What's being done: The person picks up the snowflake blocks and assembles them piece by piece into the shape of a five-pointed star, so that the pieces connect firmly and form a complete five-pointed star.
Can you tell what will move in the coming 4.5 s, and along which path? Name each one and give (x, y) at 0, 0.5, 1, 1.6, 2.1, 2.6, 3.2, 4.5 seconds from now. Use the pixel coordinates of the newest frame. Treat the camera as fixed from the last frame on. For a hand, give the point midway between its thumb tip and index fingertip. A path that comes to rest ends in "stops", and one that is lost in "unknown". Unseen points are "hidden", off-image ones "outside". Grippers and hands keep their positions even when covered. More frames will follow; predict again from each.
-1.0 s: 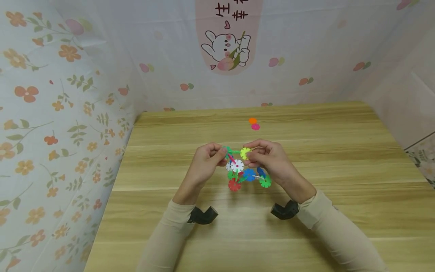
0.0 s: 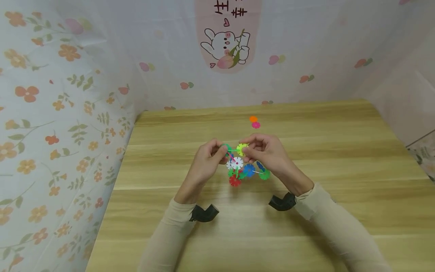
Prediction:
multicolored snowflake block assembly: (243, 165) (215, 160) (211, 159) (219, 162) (228, 164) (229, 162) (238, 160) (231, 162)
white and blue snowflake block cluster: hidden (233, 163) (230, 162) (245, 141) (245, 140) (246, 140) (243, 139) (218, 139)
left hand: (230, 150) (216, 141) (211, 141) (221, 149) (229, 152) (233, 151) (235, 150) (221, 139)
right hand: (243, 148) (240, 141) (232, 158) (245, 142) (246, 139) (247, 138) (244, 138) (257, 125)

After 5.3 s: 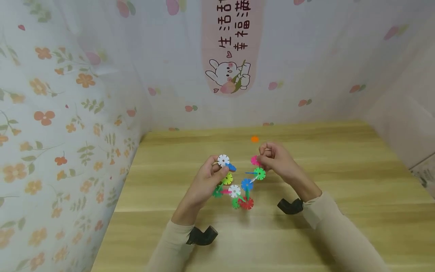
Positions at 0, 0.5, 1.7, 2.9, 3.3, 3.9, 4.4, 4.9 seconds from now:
multicolored snowflake block assembly: (237, 185) (239, 185) (217, 174) (225, 178) (236, 183) (238, 182) (238, 182) (241, 180)
white and blue snowflake block cluster: (226, 164) (228, 165) (202, 156) (210, 164) (220, 170) stops
pink snowflake block: (256, 161) (244, 171) (215, 162) (224, 167) (235, 173) stops
green and pink snowflake block cluster: (239, 203) (239, 203) (239, 203) (258, 162) (248, 159) (250, 163) (247, 165) (245, 160)
left hand: (230, 166) (231, 167) (212, 160) (219, 167) (230, 174) (232, 172) (237, 171) (237, 173)
right hand: (261, 157) (247, 174) (251, 165) (259, 167) (251, 161) (251, 162) (247, 164) (249, 157)

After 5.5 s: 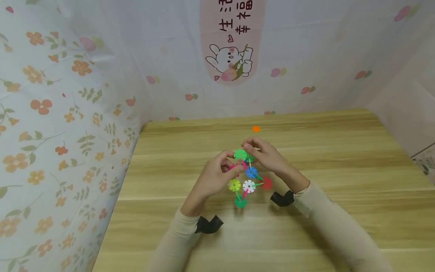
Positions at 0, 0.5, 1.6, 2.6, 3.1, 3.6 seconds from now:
multicolored snowflake block assembly: (247, 179) (237, 169) (238, 172) (242, 176) stops
white and blue snowflake block cluster: (222, 168) (221, 176) (223, 177) (229, 181) (231, 179) (225, 182)
pink snowflake block: (232, 163) (227, 167) (231, 170) (238, 174) (239, 173) hidden
green and pink snowflake block cluster: (241, 158) (227, 151) (232, 156) (236, 162) (235, 161) (230, 159)
orange snowflake block: (256, 129) (255, 129) (253, 165) (249, 168) (249, 165) (244, 167)
left hand: (243, 163) (232, 156) (236, 158) (240, 166) stops
right hand: (246, 145) (260, 127) (254, 167) (250, 171) (249, 170) (249, 141)

